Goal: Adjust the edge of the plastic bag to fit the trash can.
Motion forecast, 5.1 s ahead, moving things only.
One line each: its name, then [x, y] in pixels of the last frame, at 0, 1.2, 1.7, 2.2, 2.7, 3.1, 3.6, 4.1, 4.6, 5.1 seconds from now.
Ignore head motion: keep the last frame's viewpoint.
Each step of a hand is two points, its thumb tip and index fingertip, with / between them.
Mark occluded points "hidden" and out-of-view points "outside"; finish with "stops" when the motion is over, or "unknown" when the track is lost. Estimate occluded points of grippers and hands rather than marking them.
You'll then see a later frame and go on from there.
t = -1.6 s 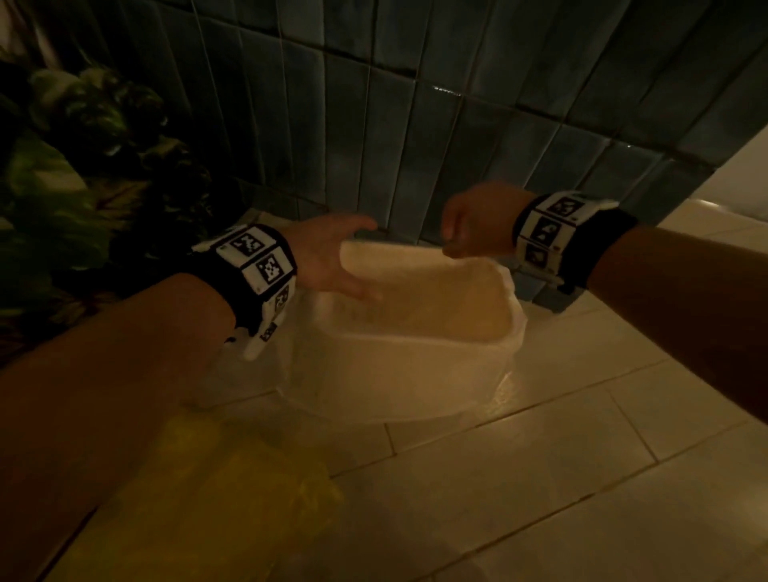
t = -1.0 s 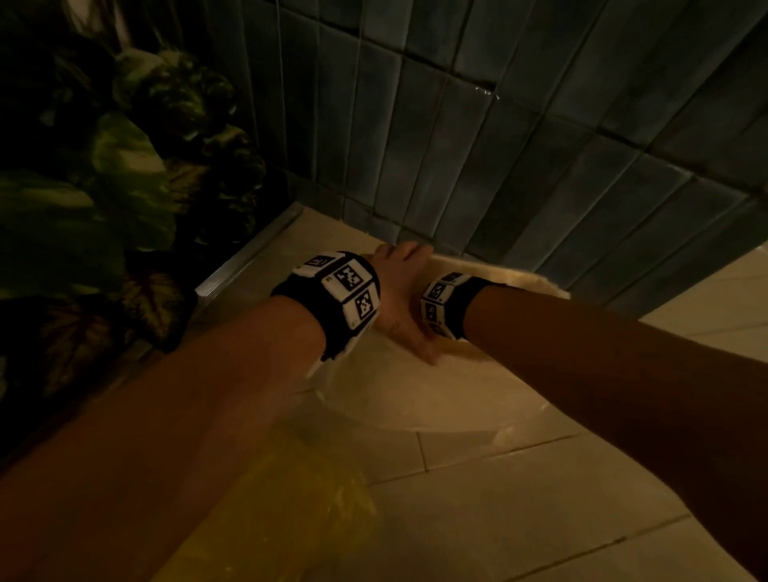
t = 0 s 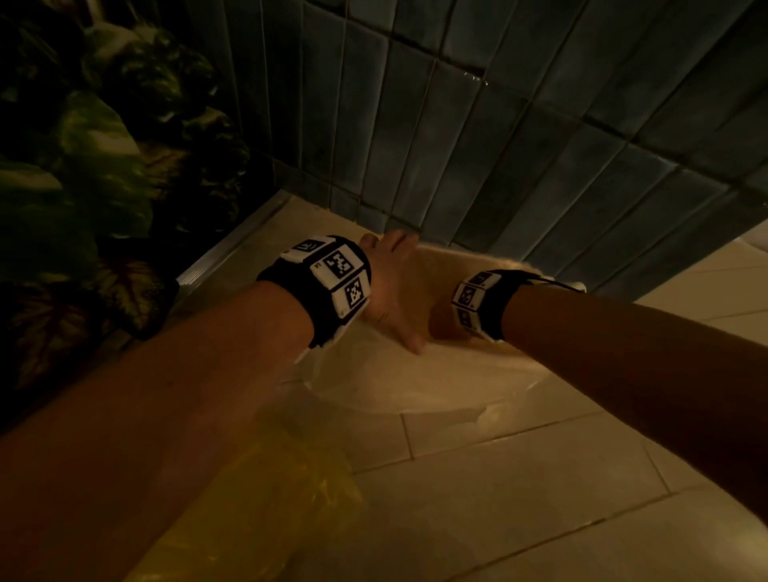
white rectangular trash can: [430, 354] [453, 345] [450, 337] [445, 330] stops
clear plastic bag: [426, 358] [442, 343] [439, 335] [434, 328] [430, 334] [431, 336] [445, 337] [436, 339] [443, 343] [437, 345]
left hand: [418, 352]/[415, 233] [390, 369]/[364, 345] [371, 344]/[377, 326] [308, 326]/[300, 307] [321, 331]/[320, 338] [316, 344]/[319, 347] [370, 219]/[372, 202] [382, 257]/[392, 236] [406, 252]/[397, 214] [392, 388]/[344, 336]
right hand: [457, 335]/[452, 323] [507, 391]/[503, 357] [532, 371]/[508, 352] [561, 365]/[560, 345] [512, 387]/[509, 379] [516, 372]/[513, 362] [564, 255]/[555, 243] [494, 289]/[495, 268] [518, 282]/[527, 273] [474, 382]/[504, 374]

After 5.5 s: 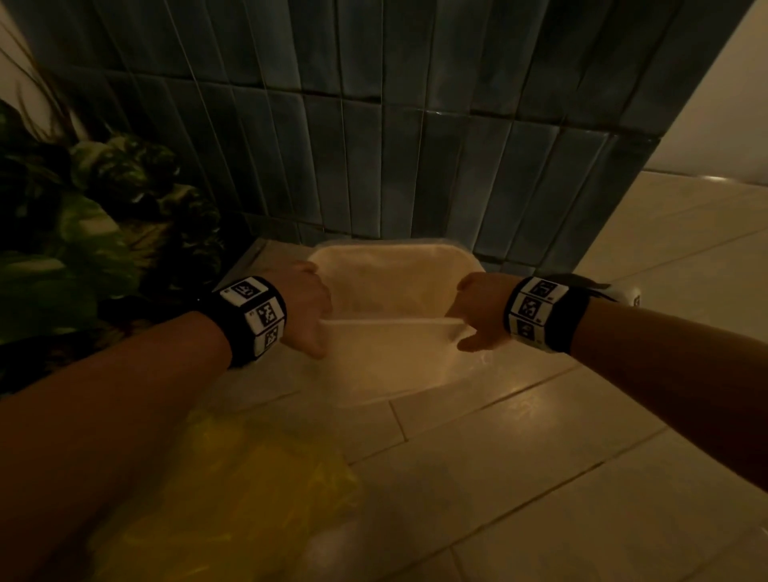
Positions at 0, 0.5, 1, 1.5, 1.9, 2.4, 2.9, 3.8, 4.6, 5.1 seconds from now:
white rectangular trash can: [390, 318] [393, 312] [397, 306] [416, 324] [416, 324] [422, 327] [387, 337] [382, 328] [380, 314] [382, 310]
clear plastic bag: [390, 322] [393, 319] [396, 315] [410, 326] [411, 333] [413, 335] [379, 345] [378, 338] [378, 322] [382, 318]
left hand: [332, 355]/[322, 317] [427, 329]/[417, 337] [423, 330]/[411, 338] [442, 272]/[455, 261] [451, 274]/[484, 260] [470, 272]/[475, 278] [449, 252]/[458, 231] [301, 337]/[304, 333] [353, 348]/[322, 290] [343, 373]/[324, 338]
right hand: [457, 349]/[448, 329] [455, 346]/[444, 326] [474, 310]/[446, 309] [483, 257]/[482, 257] [460, 281]/[461, 294] [470, 296]/[477, 297] [454, 304]/[475, 314] [378, 357]/[386, 355] [367, 328]/[373, 327] [369, 326]/[373, 324]

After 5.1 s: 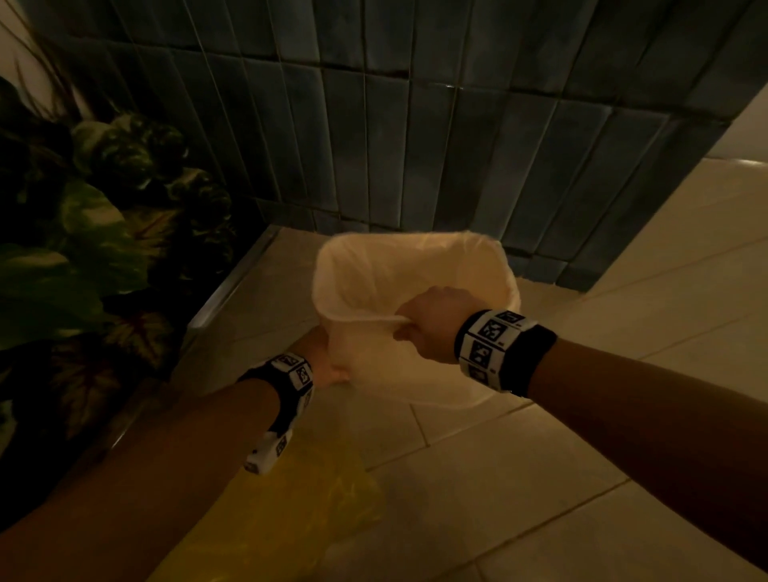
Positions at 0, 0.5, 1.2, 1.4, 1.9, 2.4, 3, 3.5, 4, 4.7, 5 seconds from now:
left hand: [363, 376]/[341, 336] [308, 355]/[281, 249] [348, 339]/[336, 330] [345, 341]/[333, 336] [307, 378]/[274, 319] [346, 369]/[324, 356] [346, 362]/[334, 347] [322, 233]/[327, 213] [352, 248]/[354, 248] [327, 343]/[299, 251] [365, 374]/[342, 317]
right hand: [394, 330]/[397, 327] [391, 345]/[393, 315] [462, 339]/[450, 318] [477, 329]/[456, 311] [527, 387]/[534, 293] [477, 356]/[485, 346] [461, 372]/[471, 340] [486, 224]/[484, 221] [471, 269]/[477, 252] [507, 372]/[496, 272] [465, 371]/[471, 298]

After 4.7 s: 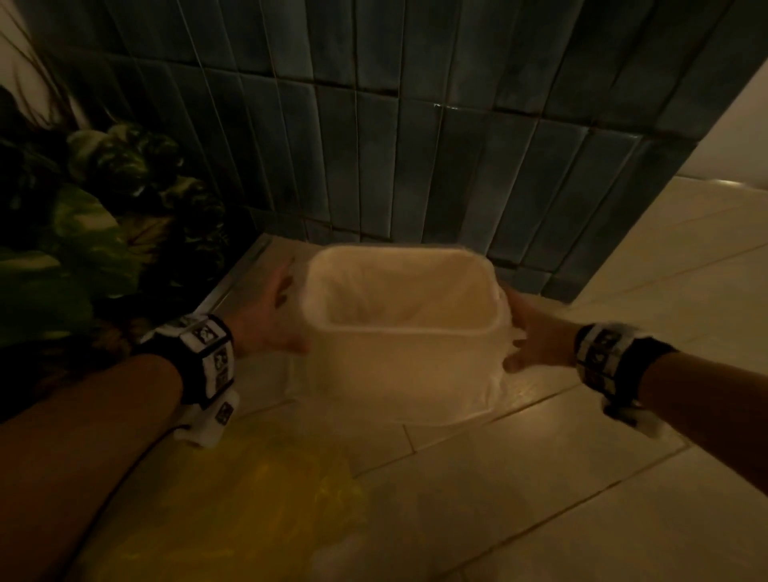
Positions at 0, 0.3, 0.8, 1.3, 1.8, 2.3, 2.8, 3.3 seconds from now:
white rectangular trash can: [403, 330] [403, 330] [403, 330] [403, 330] [403, 330] [402, 324] [344, 260] [309, 230]
clear plastic bag: [403, 334] [403, 333] [402, 332] [402, 334] [403, 326] [403, 327] [346, 266] [313, 238]
left hand: [315, 348]/[289, 258] [352, 379]/[332, 323] [347, 379]/[330, 347] [343, 382]/[324, 355] [277, 334]/[273, 306] [315, 296]/[315, 311] [253, 217]/[262, 230] [232, 197]/[240, 195]
right hand: [490, 376]/[480, 281] [450, 377]/[457, 306] [453, 364]/[455, 362] [465, 382]/[470, 357] [519, 358]/[512, 325] [483, 304]/[486, 304] [413, 238]/[416, 243] [364, 210]/[371, 212]

